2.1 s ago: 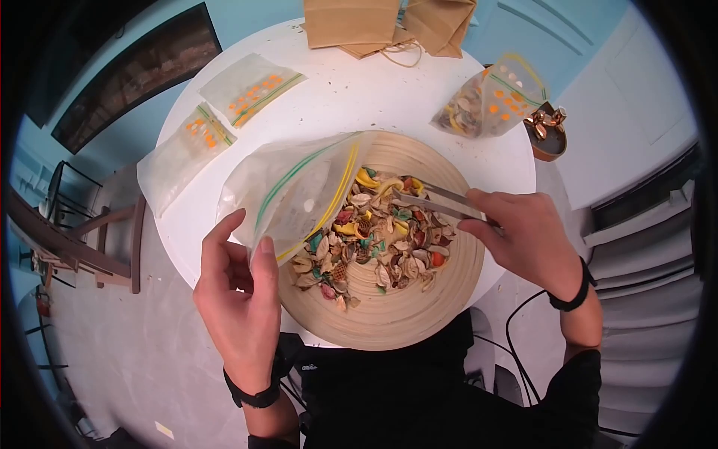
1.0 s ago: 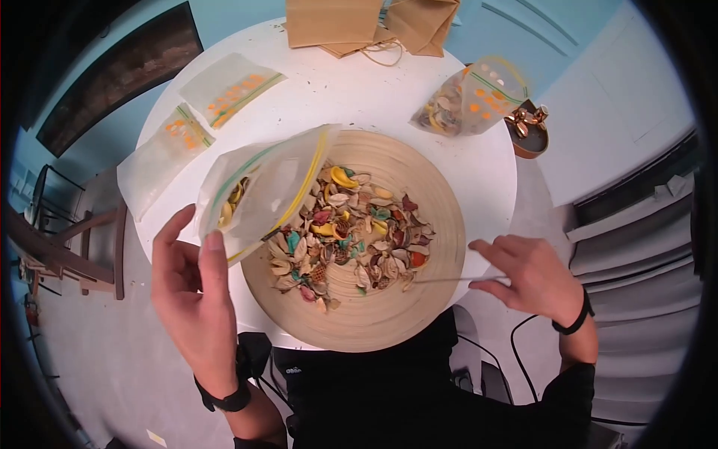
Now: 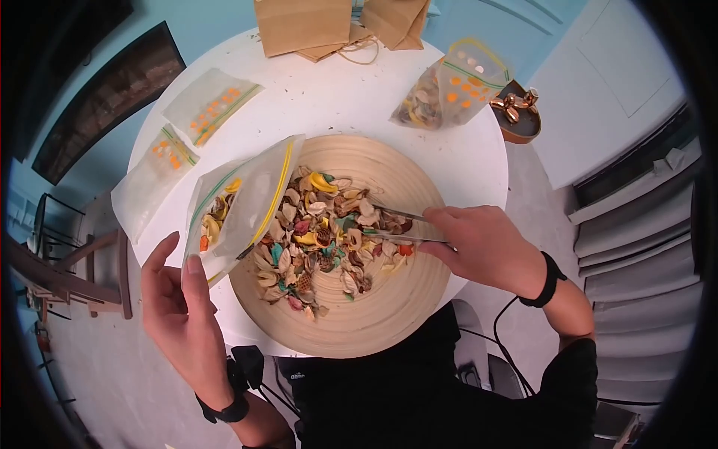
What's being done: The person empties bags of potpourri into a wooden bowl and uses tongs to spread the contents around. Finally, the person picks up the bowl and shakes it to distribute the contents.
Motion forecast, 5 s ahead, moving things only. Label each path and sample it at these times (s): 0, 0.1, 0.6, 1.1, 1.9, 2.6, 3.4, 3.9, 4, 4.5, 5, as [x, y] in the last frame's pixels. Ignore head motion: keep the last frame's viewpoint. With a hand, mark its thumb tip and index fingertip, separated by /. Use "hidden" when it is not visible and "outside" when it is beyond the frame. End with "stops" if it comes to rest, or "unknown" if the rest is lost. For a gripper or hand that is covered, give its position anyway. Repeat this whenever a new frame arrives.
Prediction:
clear zip bag with green and yellow seal: [238, 204] [237, 204] [245, 209] [237, 215] [238, 209] [238, 204] [239, 208] [218, 194] [207, 190] [202, 199] [206, 200]
metal tongs: [413, 227] [410, 228] [405, 221] [333, 215] [398, 187] [367, 236] [378, 199] [301, 189] [344, 204] [269, 236] [282, 282]
left hand: [190, 255]/[174, 236] [187, 257]/[173, 236] [210, 264]/[188, 239] [241, 266]/[209, 236] unknown
right hand: [423, 248]/[433, 223] [422, 248]/[430, 225] [426, 243]/[432, 220] [377, 247]/[379, 204] [414, 202]/[428, 195] [387, 262]/[397, 237] [421, 222]/[425, 187] [339, 219]/[350, 179] [392, 242]/[409, 201] [310, 249]/[324, 240] [322, 292]/[320, 269]

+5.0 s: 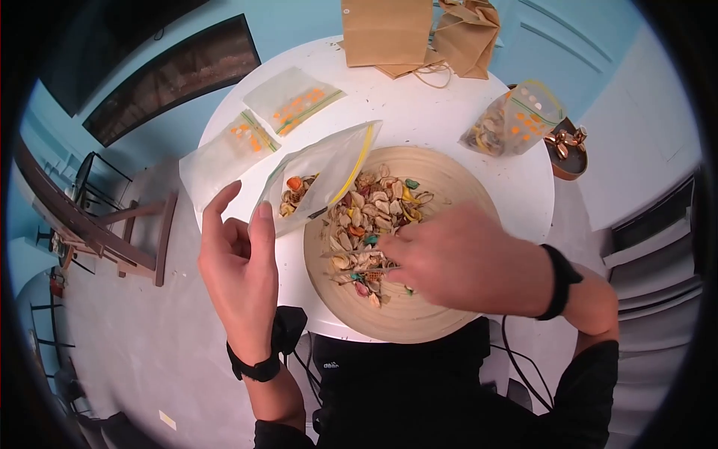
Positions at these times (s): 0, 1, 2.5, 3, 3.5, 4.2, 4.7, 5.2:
clear zip bag with green and yellow seal: [314, 177] [315, 182] [329, 188] [333, 192] [335, 195] stops
metal tongs: [368, 260] [422, 245] [457, 216] [473, 209] [501, 262] [456, 233] [446, 234] [477, 199]
left hand: [263, 207]/[242, 190] [258, 210]/[244, 193] [268, 217]/[258, 204] [273, 221]/[264, 206] [278, 227]/[268, 211] [281, 232]/[266, 210] [299, 234]/[284, 212] [306, 231]/[291, 210]
right hand: [402, 273]/[403, 254] [456, 259]/[460, 239] [475, 221]/[483, 222] [492, 211]/[501, 215] [519, 264]/[521, 268] [478, 235]/[486, 243] [466, 247]/[475, 243] [505, 214]/[505, 206]

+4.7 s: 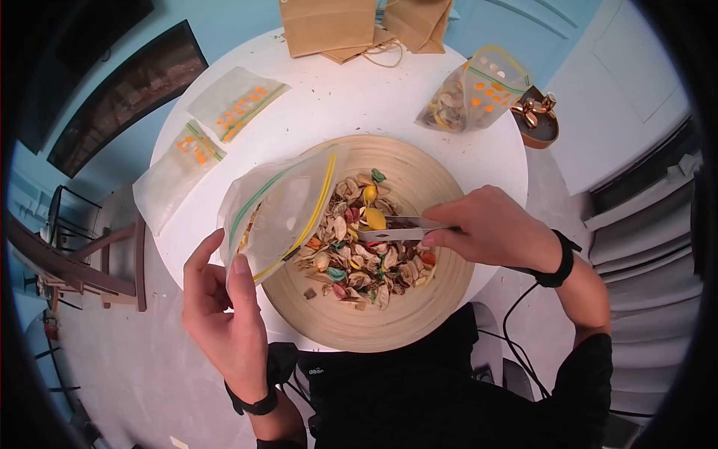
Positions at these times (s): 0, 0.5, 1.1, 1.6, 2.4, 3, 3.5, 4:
metal tongs: [406, 229] [433, 189] [358, 207] [482, 254] [433, 270] [411, 253] [417, 246] [430, 220]
left hand: [235, 257]/[219, 233] [242, 252]/[227, 230] [256, 248]/[230, 223] [242, 250]/[225, 228] [232, 250]/[214, 230] [236, 253]/[215, 231] [237, 252]/[216, 230] [251, 253]/[227, 229]
right hand: [430, 241]/[441, 234] [468, 204]/[469, 193] [400, 226]/[416, 212] [506, 260]/[513, 259] [449, 299]/[451, 253] [428, 278]/[432, 238] [429, 266]/[435, 238] [459, 242]/[465, 215]

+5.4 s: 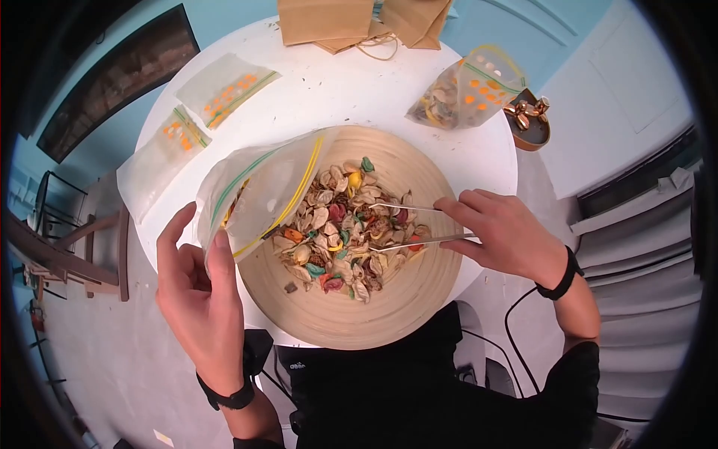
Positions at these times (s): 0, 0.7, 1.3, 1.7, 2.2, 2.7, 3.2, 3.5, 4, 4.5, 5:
clear zip bag with green and yellow seal: [263, 189] [259, 189] [262, 195] [258, 197] [257, 194] [257, 195] [260, 197] [261, 198] [246, 186] [255, 184] [259, 187]
metal tongs: [422, 224] [416, 219] [420, 218] [431, 213] [422, 212] [423, 215] [424, 215] [433, 206] [315, 188] [458, 224] [417, 238]
left hand: [215, 237]/[193, 212] [209, 232]/[188, 205] [217, 235]/[194, 209] [220, 240]/[196, 210] [215, 238]/[192, 212] [211, 236]/[190, 210] [217, 238]/[195, 211] [222, 239]/[195, 209] [215, 228]/[194, 202] [202, 217]/[186, 195] [211, 228]/[191, 202]
right hand: [450, 247]/[443, 207] [445, 238]/[443, 206] [450, 235]/[447, 208] [460, 237]/[457, 203] [447, 233]/[447, 199] [448, 238]/[449, 211] [448, 235]/[453, 215] [456, 226]/[458, 204] [366, 217]/[362, 181] [478, 244]/[484, 237] [438, 260]/[441, 238]

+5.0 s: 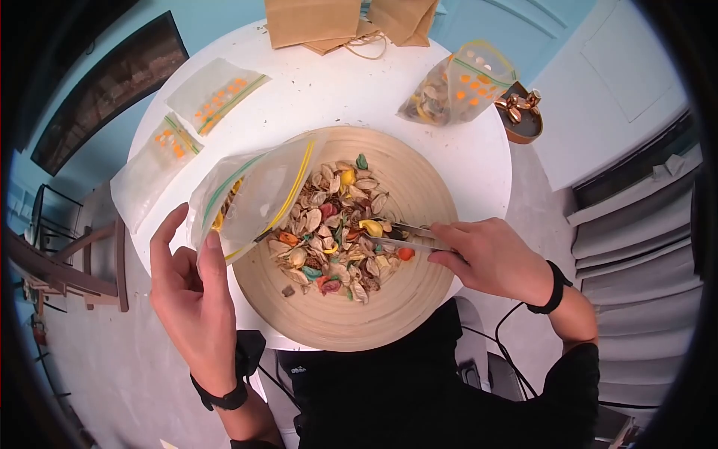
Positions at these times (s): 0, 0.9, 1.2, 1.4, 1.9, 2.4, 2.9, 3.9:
clear zip bag with green and yellow seal: [251, 193] [244, 202] [215, 173] [160, 154] [234, 205] [234, 198] [247, 203] [242, 214]
metal tongs: [413, 237] [346, 202] [368, 196] [465, 217] [402, 239] [406, 186] [393, 228] [371, 238]
left hand: [205, 236]/[185, 211] [223, 240]/[195, 211] [160, 192]/[158, 175] [97, 163]/[109, 153] [214, 256]/[180, 197] [201, 274]/[223, 231] [218, 292]/[232, 264] [219, 303]/[244, 272]
right hand: [435, 258]/[437, 236] [390, 226]/[399, 202] [408, 236]/[416, 199] [492, 240]/[486, 207] [439, 253]/[437, 228] [432, 197]/[447, 199] [416, 250]/[429, 232] [405, 260]/[404, 231]

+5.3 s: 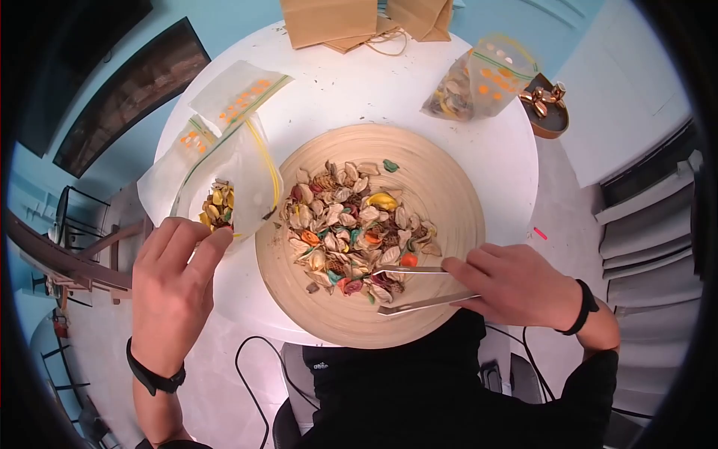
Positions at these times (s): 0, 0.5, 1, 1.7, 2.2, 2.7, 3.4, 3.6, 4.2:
clear zip bag with green and yellow seal: [227, 191] [235, 195] [237, 195] [251, 208] [246, 208] [234, 204] [223, 192] [222, 195] [225, 202]
metal tongs: [426, 286] [428, 221] [441, 225] [446, 228] [418, 202] [344, 198] [422, 219] [417, 220] [387, 218]
left hand: [203, 256]/[217, 235] [209, 267]/[222, 248] [212, 271]/[226, 251] [226, 295]/[243, 265] [231, 293]/[249, 267] [211, 282]/[229, 260] [197, 265]/[211, 246] [200, 265]/[213, 249] [202, 277]/[217, 258]
right hand: [463, 301]/[454, 264] [456, 247]/[460, 210] [461, 251]/[469, 222] [464, 249]/[468, 225] [449, 227]/[452, 200] [393, 232]/[391, 196] [460, 234]/[459, 211] [449, 233]/[449, 208] [411, 227]/[430, 208]

